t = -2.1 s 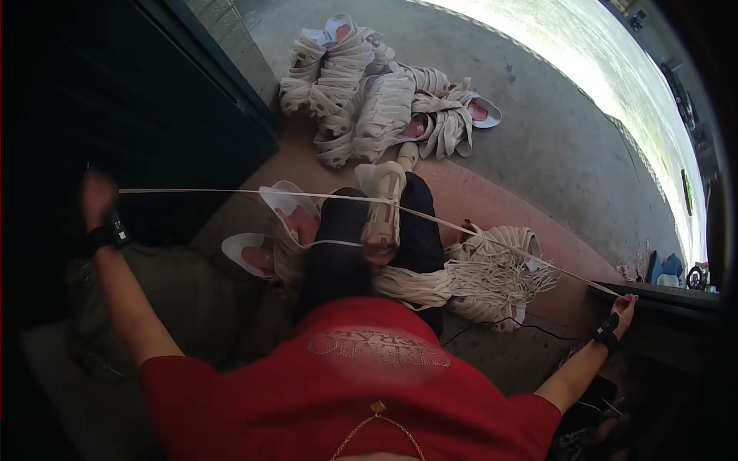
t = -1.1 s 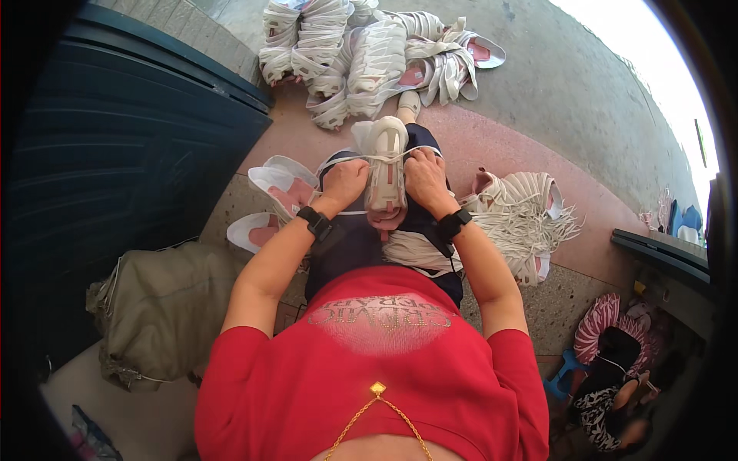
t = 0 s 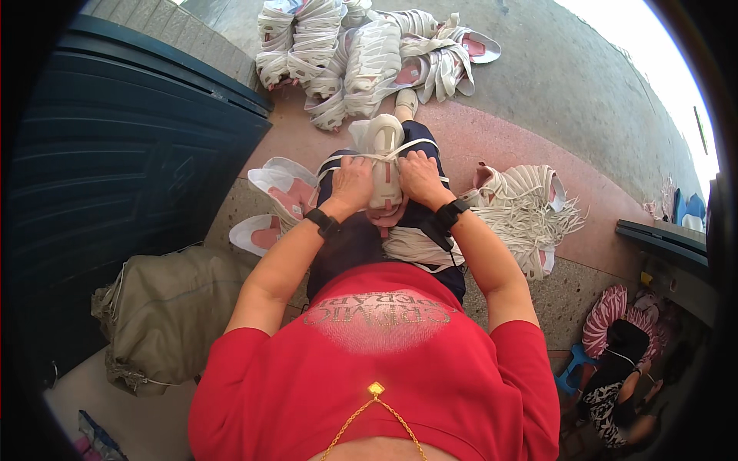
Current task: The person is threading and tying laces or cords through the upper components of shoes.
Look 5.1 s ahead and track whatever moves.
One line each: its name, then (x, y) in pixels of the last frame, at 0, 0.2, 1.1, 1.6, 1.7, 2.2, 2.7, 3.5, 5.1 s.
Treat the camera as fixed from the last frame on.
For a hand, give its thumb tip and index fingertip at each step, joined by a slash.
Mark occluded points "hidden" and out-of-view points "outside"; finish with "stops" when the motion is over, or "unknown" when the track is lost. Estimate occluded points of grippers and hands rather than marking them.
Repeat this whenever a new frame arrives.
flat cream shoelace: (385, 157) (388, 157) (396, 150) (402, 161) (410, 167) (391, 166) (395, 168) (380, 157) (384, 176)
left hand: (372, 175)/(368, 166) (377, 171)/(374, 164) (398, 146)/(395, 137) (389, 148)/(383, 144) (404, 154)/(397, 150) (363, 153)/(366, 147) (383, 164)/(382, 162) (364, 156)/(368, 145) (132, 147)/(137, 149)
right hand: (401, 174)/(404, 170) (405, 175)/(403, 169) (399, 177)/(397, 168) (406, 196)/(410, 188) (479, 176)/(479, 174) (636, 152)/(628, 151) (405, 186)/(413, 190) (381, 170)/(383, 167) (639, 205)/(634, 200)

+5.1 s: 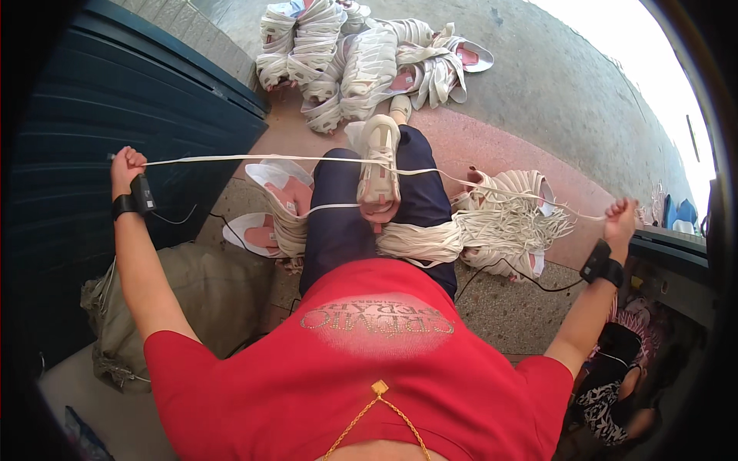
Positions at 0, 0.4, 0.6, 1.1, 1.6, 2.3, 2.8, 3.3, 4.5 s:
left hand: (138, 132)/(143, 134) (340, 146)/(345, 160) (362, 156)/(367, 156) (360, 166)/(358, 167) (365, 164)/(360, 159) (385, 152)/(386, 143) (401, 140)/(397, 117) (375, 139)/(376, 126) (358, 154)/(359, 153)
right hand: (627, 199)/(622, 195) (401, 177)/(402, 175) (402, 169)/(403, 166) (396, 167)/(403, 166) (392, 172)/(401, 174) (399, 176)/(397, 171) (394, 170)/(394, 168) unknown

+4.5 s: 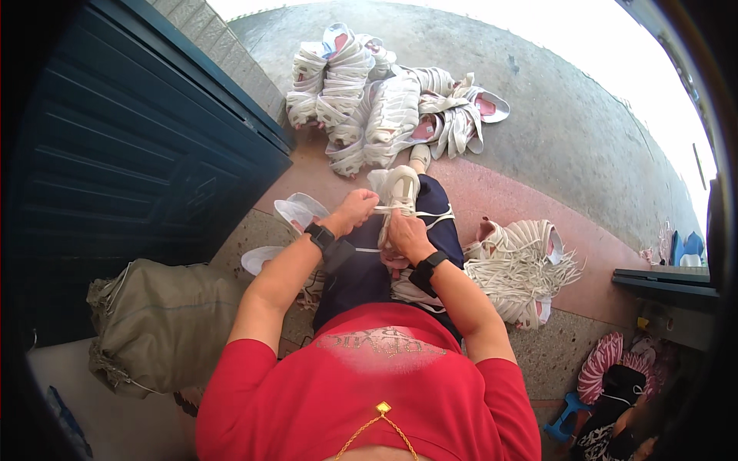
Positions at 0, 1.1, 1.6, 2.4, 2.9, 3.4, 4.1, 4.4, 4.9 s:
left hand: (378, 202)/(379, 201) (366, 201)/(363, 200) (369, 197)/(368, 196) (225, 140)/(224, 145) (379, 196)/(381, 211) (377, 216)/(376, 218) (383, 215)/(379, 216) (387, 229)/(381, 222) (397, 207)/(398, 207)
right hand: (391, 225)/(397, 223) (385, 222)/(397, 227) (573, 191)/(572, 216) (650, 246)/(647, 238) (422, 226)/(420, 226) (413, 222)/(416, 219) (413, 223)/(418, 222) (414, 229)/(417, 225) (412, 229)/(410, 223)

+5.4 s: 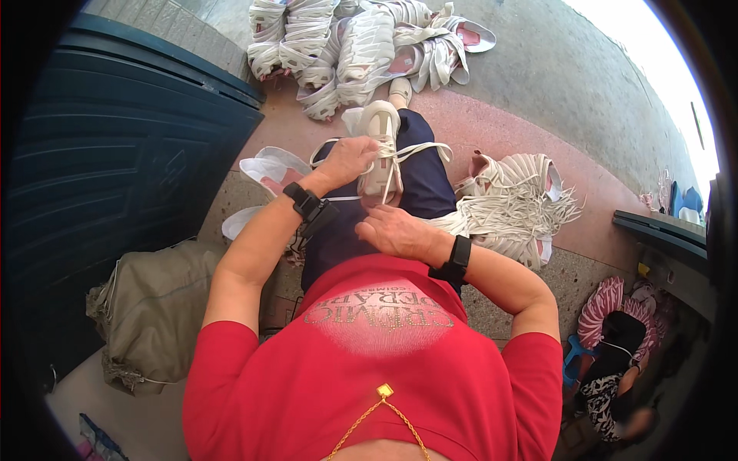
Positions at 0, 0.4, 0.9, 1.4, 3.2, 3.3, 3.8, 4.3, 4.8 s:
left hand: (374, 153)/(373, 149) (372, 160)/(368, 161) (382, 168)/(381, 167) (383, 156)/(386, 152) (376, 189)/(380, 176) (374, 190)/(381, 177) (377, 162)/(382, 143) (282, 164)/(281, 161) (137, 167)/(139, 160)
right hand: (368, 226)/(370, 215) (384, 195)/(387, 191) (383, 211)/(388, 203) (387, 200)/(392, 199) (392, 166)/(390, 165) (391, 163)/(387, 161) (392, 164)/(390, 159) (409, 143)/(406, 143) (399, 165)/(401, 164)

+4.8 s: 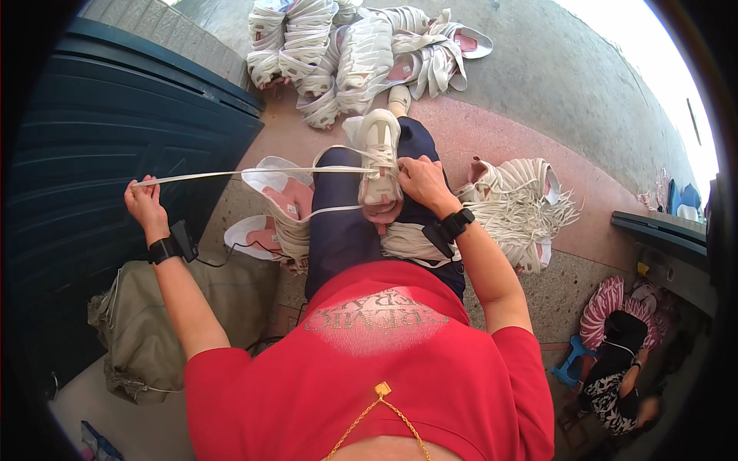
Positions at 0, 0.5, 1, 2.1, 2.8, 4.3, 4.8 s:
flat cream shoelace: (376, 165) (372, 164) (371, 163) (380, 175) (375, 170) (378, 164) (390, 168)
left hand: (134, 187)/(135, 180) (144, 130)/(142, 127) (329, 149)/(332, 135) (229, 116)/(234, 124) (159, 138)/(163, 139) (364, 187)/(359, 183) (406, 159)/(407, 141)
right hand: (396, 175)/(397, 173) (395, 185)/(403, 192) (397, 189)/(405, 196) (611, 229)/(607, 238) (524, 180)/(523, 172) (394, 187)/(401, 179) (400, 188)/(397, 177)

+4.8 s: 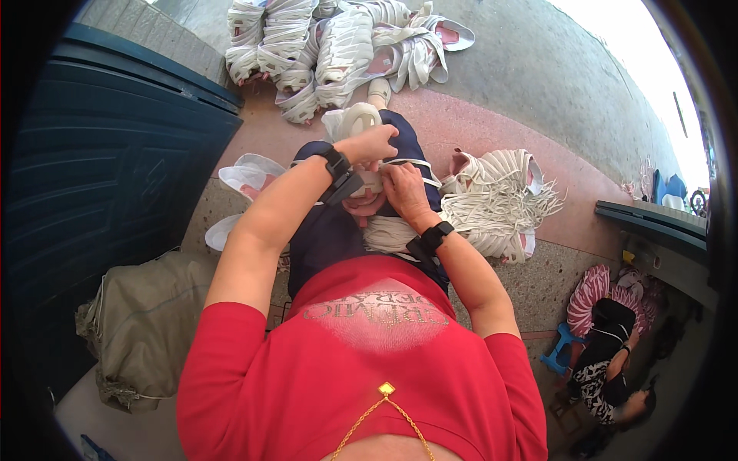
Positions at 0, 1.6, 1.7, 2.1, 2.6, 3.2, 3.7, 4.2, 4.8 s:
flat cream shoelace: (377, 161) (362, 161) (363, 161) (360, 158) (363, 156) (362, 168) (379, 177) (386, 180) (364, 167)
left hand: (393, 152)/(395, 134) (340, 165)/(340, 164) (348, 162)/(343, 171) (343, 155)/(337, 169) (339, 159)/(340, 156) (342, 155)/(345, 146) (379, 168)/(382, 161) (405, 156)/(410, 154) (269, 142)/(269, 146)
right hand: (386, 181)/(383, 171) (365, 192)/(365, 196) (363, 187)/(363, 188) (354, 178)/(358, 175) (353, 180)/(357, 174) (497, 131)/(492, 147) (643, 164)/(634, 190) (586, 95)/(580, 137) (419, 182)/(415, 181)

